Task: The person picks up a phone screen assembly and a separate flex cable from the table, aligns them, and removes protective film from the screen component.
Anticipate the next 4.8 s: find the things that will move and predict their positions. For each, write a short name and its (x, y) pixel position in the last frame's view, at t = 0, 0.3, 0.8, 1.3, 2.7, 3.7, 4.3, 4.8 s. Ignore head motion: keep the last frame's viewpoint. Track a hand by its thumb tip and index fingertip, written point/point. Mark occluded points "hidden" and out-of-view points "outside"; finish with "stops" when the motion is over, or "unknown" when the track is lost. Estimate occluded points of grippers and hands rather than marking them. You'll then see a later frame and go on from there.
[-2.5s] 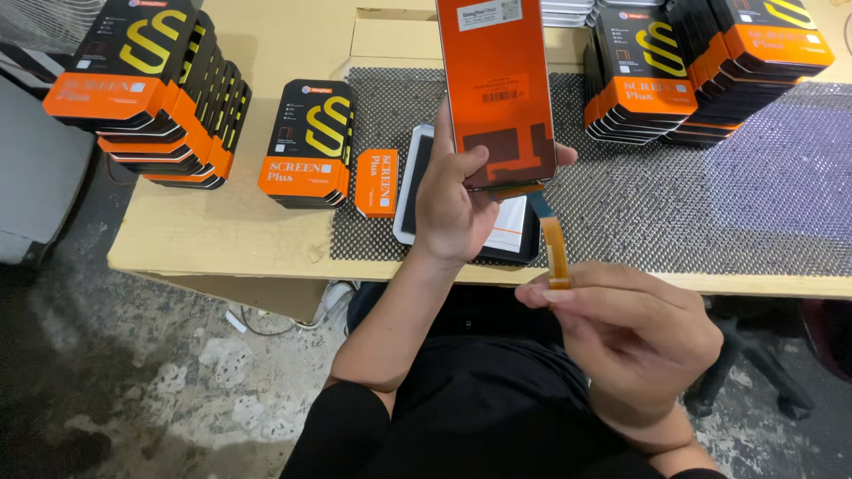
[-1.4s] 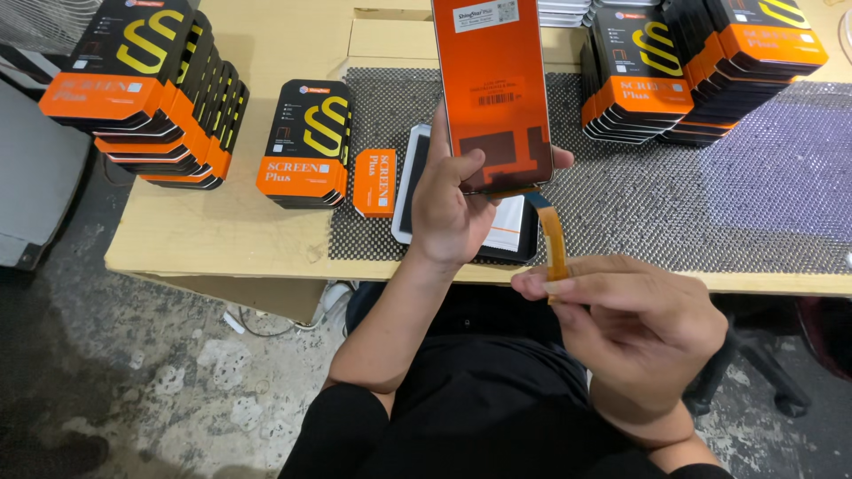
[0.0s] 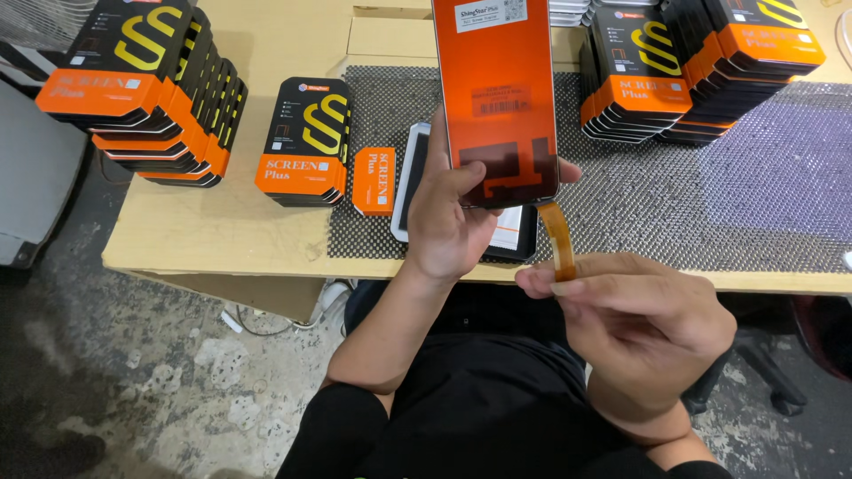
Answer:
phone screen with orange back and flex cable: (497, 98) (496, 98) (494, 101) (511, 107) (536, 162) (503, 193) (501, 194) hidden
black hinged case with yellow logo: (495, 224) (495, 224) (495, 224) (495, 224) (495, 224) (476, 188) (478, 184) (504, 193)
left hand: (484, 166)/(495, 110) (482, 165)/(494, 110) (480, 165)/(490, 108) (498, 190)/(516, 127) (501, 248)/(505, 203) (424, 223)/(429, 215) (422, 217)/(405, 192) (533, 260)/(521, 188)
right hand: (548, 282)/(565, 291) (548, 284)/(565, 289) (555, 284)/(574, 302) (578, 300)/(595, 301) (540, 170)/(536, 145) (512, 193)/(517, 166) (517, 197)/(517, 165) (554, 187)/(550, 144)

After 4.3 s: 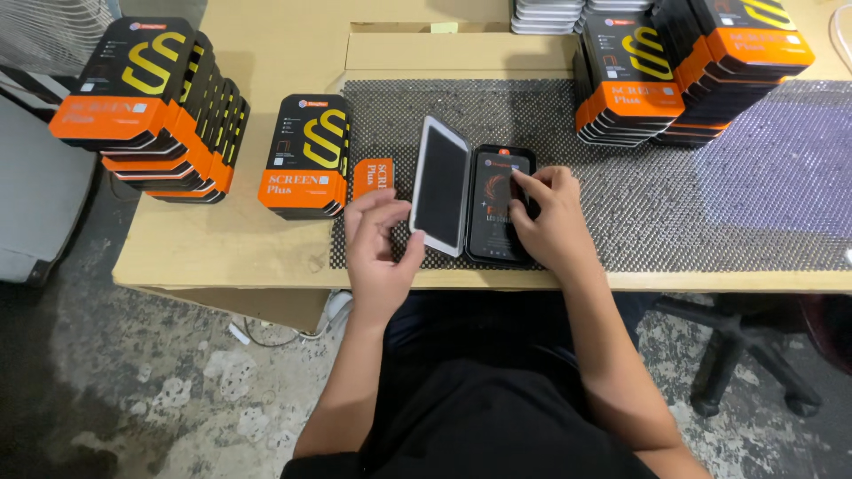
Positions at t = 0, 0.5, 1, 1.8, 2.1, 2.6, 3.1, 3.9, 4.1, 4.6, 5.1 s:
black hinged case with yellow logo: (473, 198) (500, 205) (496, 203) (519, 226) (516, 223) (526, 206) (533, 203) (538, 204) (534, 203) (535, 204) (534, 219)
orange Screen Plus sleeve: (374, 180) (374, 180) (374, 180) (374, 180) (374, 180) (418, 224) (444, 219) (455, 227) (454, 227) (460, 226) (478, 239)
left hand: (421, 229)/(404, 206) (533, 269)/(518, 197) (539, 278)/(527, 223) (503, 307)/(524, 251) (474, 284)/(460, 206) (447, 258)/(432, 199) (475, 264)/(446, 170) (486, 267)/(467, 173) (482, 270)/(465, 167) (490, 270)/(469, 164) (464, 220)/(477, 190)
right hand: (516, 206)/(515, 174) (552, 195)/(547, 153) (536, 205)/(523, 182) (560, 193)/(560, 167) (563, 199)/(586, 152) (577, 196)/(594, 159) (576, 196)/(607, 156) (574, 202)/(600, 163) (572, 203)/(601, 159) (571, 207)/(602, 158) (585, 206)/(601, 160)

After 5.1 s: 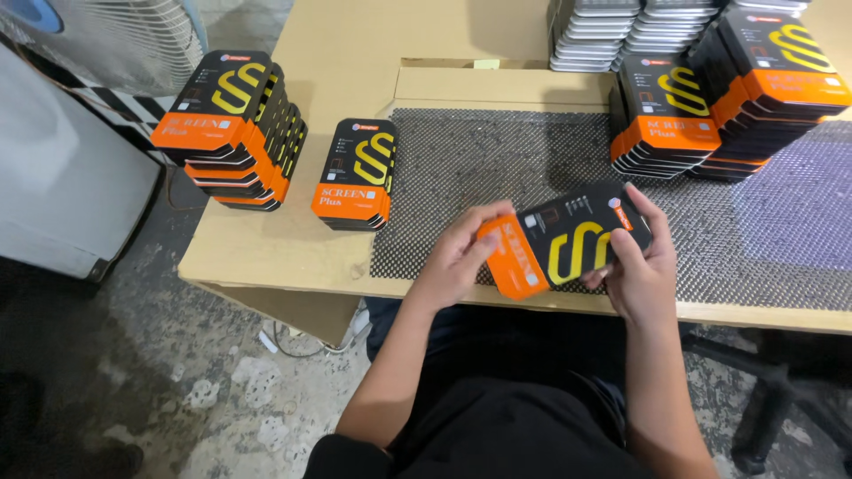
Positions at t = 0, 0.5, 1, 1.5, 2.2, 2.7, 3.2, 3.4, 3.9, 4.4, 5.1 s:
black hinged case with yellow logo: (568, 239) (604, 216) (693, 93) (692, 98) (676, 101) stops
orange Screen Plus sleeve: (513, 257) (587, 264) (692, 138) (701, 133) (685, 134) stops
black hinged case with yellow logo: (355, 169) (355, 169) (355, 169) (355, 169) (355, 169) (355, 169) (358, 175) (360, 181) (525, 218) (573, 216) (576, 220)
orange Screen Plus sleeve: (347, 202) (347, 202) (347, 202) (347, 202) (347, 202) (347, 202) (350, 209) (346, 220) (467, 244) (487, 231) (414, 196)
left hand: (500, 236)/(514, 210) (544, 267)/(549, 204) (644, 151)/(616, 109) (660, 140)/(637, 112) (623, 284)/(618, 237) (412, 260)/(414, 254) (383, 222)/(340, 193) (376, 224)/(338, 209) (503, 280)/(486, 230) (516, 273)/(503, 214) (435, 228)/(433, 211)
right hand: (618, 231)/(636, 189) (641, 235)/(662, 196) (685, 178)/(720, 138) (701, 152)/(737, 158) (674, 159)/(684, 164) (451, 262)/(451, 257) (445, 268)/(443, 262) (448, 268)/(446, 262) (553, 224)/(592, 181) (602, 224)/(659, 196) (608, 232)/(658, 199)

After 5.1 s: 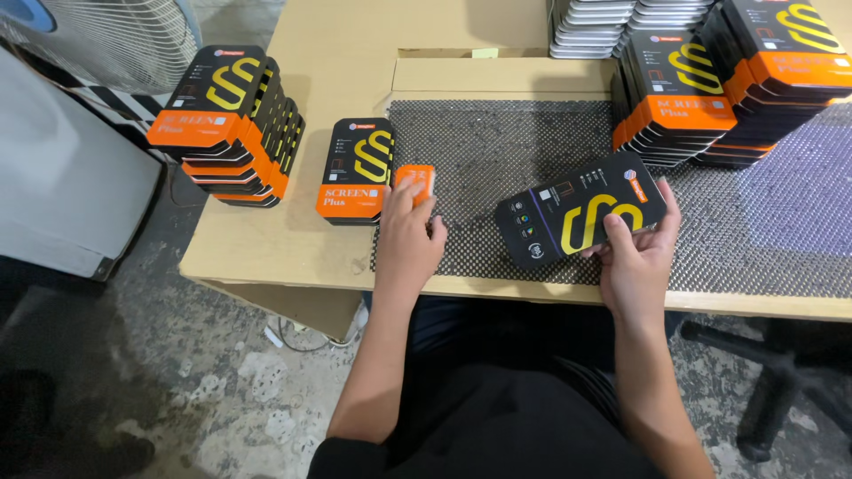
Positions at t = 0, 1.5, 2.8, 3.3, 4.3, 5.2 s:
black hinged case with yellow logo: (580, 209) (543, 204) (509, 197) (507, 197) (487, 189) (487, 189)
black glossy phone screen: hidden hidden (537, 206) (538, 201) (563, 185) (551, 186)
clear printed protective film: hidden hidden (537, 204) (539, 199) (563, 182) (552, 188)
left hand: (437, 219)/(434, 201) (569, 274)/(547, 210) (506, 238)/(481, 199) (527, 269)/(513, 225) (538, 262)/(549, 256) (534, 255)/(530, 238)
right hand: (614, 219)/(666, 185) (563, 230)/(598, 184) (545, 186)/(557, 169) (550, 137)/(569, 155) (601, 116)/(592, 101) (570, 166)/(571, 168)

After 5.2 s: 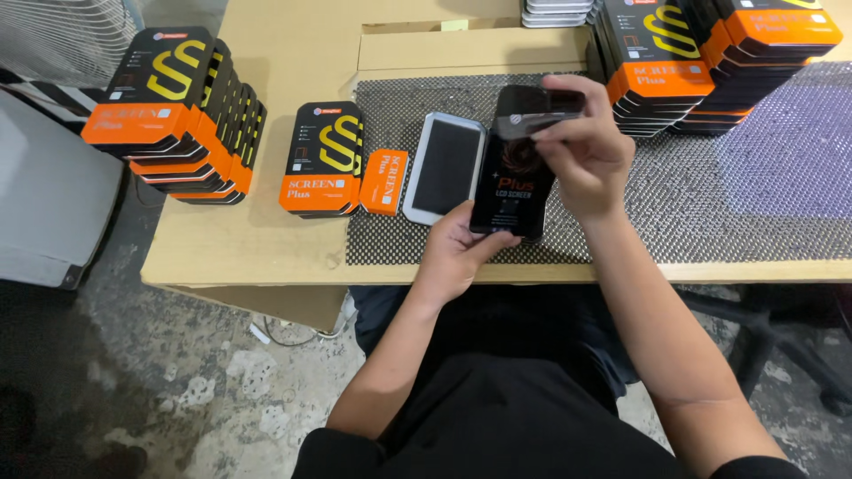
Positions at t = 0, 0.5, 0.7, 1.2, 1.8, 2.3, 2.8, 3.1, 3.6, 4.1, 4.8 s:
black glossy phone screen: (524, 162) (510, 151) (507, 151) (499, 150) (501, 151) (547, 190) (519, 193) (517, 191) (513, 196) (507, 195) (506, 197)
clear printed protective film: (524, 165) (513, 188) (517, 234) (529, 290) (530, 305) (574, 287) (536, 227) (526, 228) (520, 235) stops
left hand: (511, 236)/(505, 219) (508, 231)/(498, 211) (507, 235)/(496, 210) (501, 232)/(496, 213) (500, 235)/(493, 214) (491, 253)/(496, 235) (471, 242)/(481, 197) (455, 227)/(453, 183) (450, 223)/(444, 190) stops
right hand: (542, 140)/(543, 143) (533, 226)/(531, 227) (538, 286)/(537, 285) (557, 348)/(557, 350) (556, 365)/(557, 367) (644, 317)/(640, 312) (614, 217)/(614, 225) (607, 223)/(606, 229) (597, 234)/(594, 239) stops

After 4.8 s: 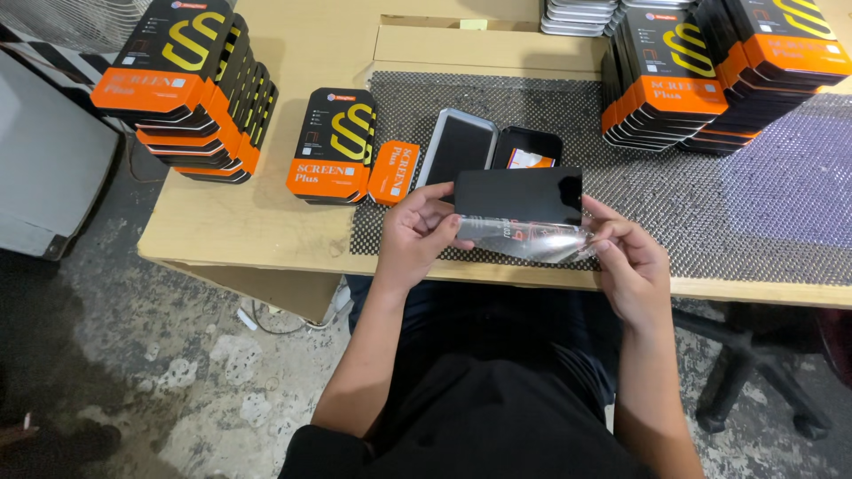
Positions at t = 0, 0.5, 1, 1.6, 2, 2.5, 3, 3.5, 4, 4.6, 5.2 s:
black glossy phone screen: (518, 197) (525, 195) (532, 195) (533, 199) (527, 199) (528, 214) (525, 231) (526, 233) (532, 234) (522, 236) (532, 232)
clear printed protective film: (526, 239) (528, 236) (528, 233) (535, 229) (533, 230) (532, 217) (529, 231) (529, 233) (536, 236) (524, 237) (536, 232)
left hand: (459, 221)/(455, 187) (458, 217)/(458, 186) (457, 213)/(458, 186) (467, 221)/(461, 182) (464, 222)/(461, 177) (461, 223)/(466, 179) (459, 212)/(470, 192) (468, 218)/(470, 197) (468, 215)/(476, 199) (461, 209)/(471, 191) (471, 217)/(480, 196)
right hand: (599, 242)/(598, 245) (602, 243)/(602, 248) (604, 248)/(603, 249) (609, 236)/(606, 238) (608, 244)/(608, 246) (610, 248)/(614, 233) (597, 242)/(606, 233) (603, 240)/(601, 241) (640, 226)/(642, 230) (597, 247)/(601, 242) (614, 229)/(612, 227)

